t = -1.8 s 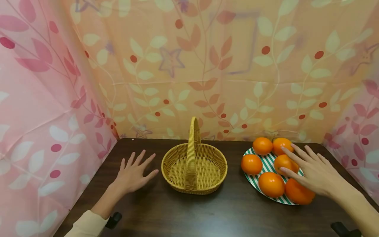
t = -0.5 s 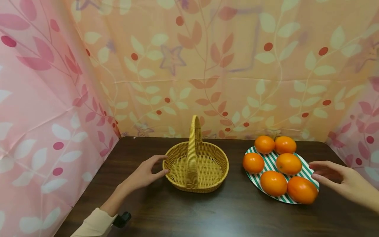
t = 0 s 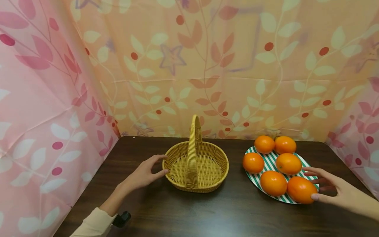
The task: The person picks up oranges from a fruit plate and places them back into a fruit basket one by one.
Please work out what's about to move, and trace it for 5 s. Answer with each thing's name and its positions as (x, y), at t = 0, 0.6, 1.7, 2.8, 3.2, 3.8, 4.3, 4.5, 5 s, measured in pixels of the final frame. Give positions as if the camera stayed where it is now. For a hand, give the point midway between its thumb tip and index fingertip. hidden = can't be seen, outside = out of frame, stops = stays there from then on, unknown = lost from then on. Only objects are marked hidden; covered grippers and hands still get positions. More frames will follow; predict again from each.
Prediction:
deep orange-colored orange: (302, 190) (303, 191) (298, 168) (259, 149) (240, 147) (223, 155) (218, 165) (217, 166) (186, 173)
right hand: (310, 182) (305, 189) (304, 166) (263, 148) (245, 145) (225, 153) (219, 163) (218, 166) (223, 165)

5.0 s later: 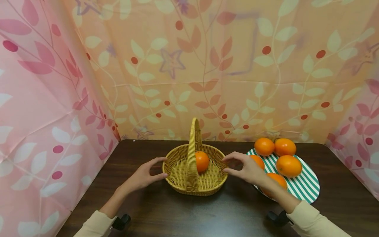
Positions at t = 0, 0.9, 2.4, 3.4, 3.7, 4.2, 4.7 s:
large orange: (275, 184) (275, 184) (274, 186) (274, 183) (272, 177) (265, 170) (252, 162)
right hand: (223, 168) (262, 160) (277, 179) (278, 178) (277, 174) (269, 167) (258, 159)

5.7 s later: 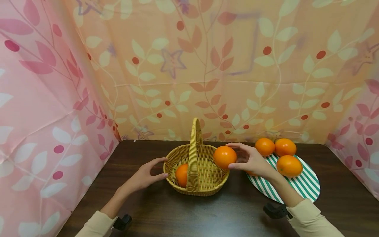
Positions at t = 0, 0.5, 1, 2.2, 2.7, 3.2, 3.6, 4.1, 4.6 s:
large orange: (225, 157) (219, 163) (217, 167) (202, 178) stops
round orange: (252, 173) (252, 173) (252, 173) (252, 173) (252, 173) (252, 173) (256, 165) (254, 165) (253, 161)
right hand: (228, 156) (221, 162) (219, 167) (262, 156) (258, 158) (254, 161) (254, 164) (253, 164) (253, 160)

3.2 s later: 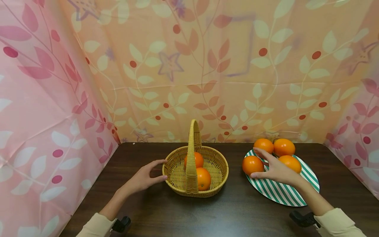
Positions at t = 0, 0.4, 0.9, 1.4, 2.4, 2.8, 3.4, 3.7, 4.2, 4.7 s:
round orange: (253, 166) (252, 166) (251, 165) (250, 161) (242, 154) (232, 153) (221, 157) (218, 158) (216, 162) (212, 173)
right hand: (253, 162) (253, 164) (251, 164) (251, 160) (243, 153) (233, 152) (221, 156) (218, 158) (216, 162) (230, 158)

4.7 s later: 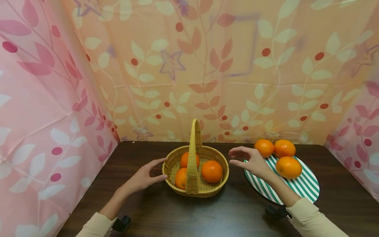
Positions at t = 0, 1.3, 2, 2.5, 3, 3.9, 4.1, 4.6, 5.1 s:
light orange-colored orange: (288, 167) (288, 167) (288, 167) (289, 168) (291, 167) (278, 151) (268, 148) (249, 147) (233, 147)
right hand: (230, 158) (294, 154) (296, 164) (292, 165) (293, 165) (280, 149) (271, 147) (251, 145) (235, 146)

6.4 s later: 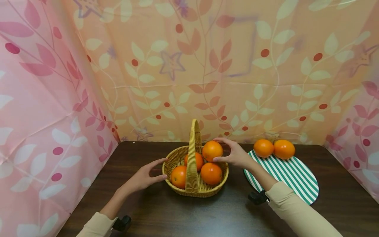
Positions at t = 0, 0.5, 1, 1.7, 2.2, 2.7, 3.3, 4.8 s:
light orange-colored orange: (213, 151) (205, 161) stops
orange: (284, 149) (284, 149) (284, 149) (284, 149) (284, 149) (284, 149) (284, 149) (286, 140)
right hand: (213, 151) (220, 151) (242, 153) (277, 155) (299, 154) (298, 150) (293, 147) (289, 140)

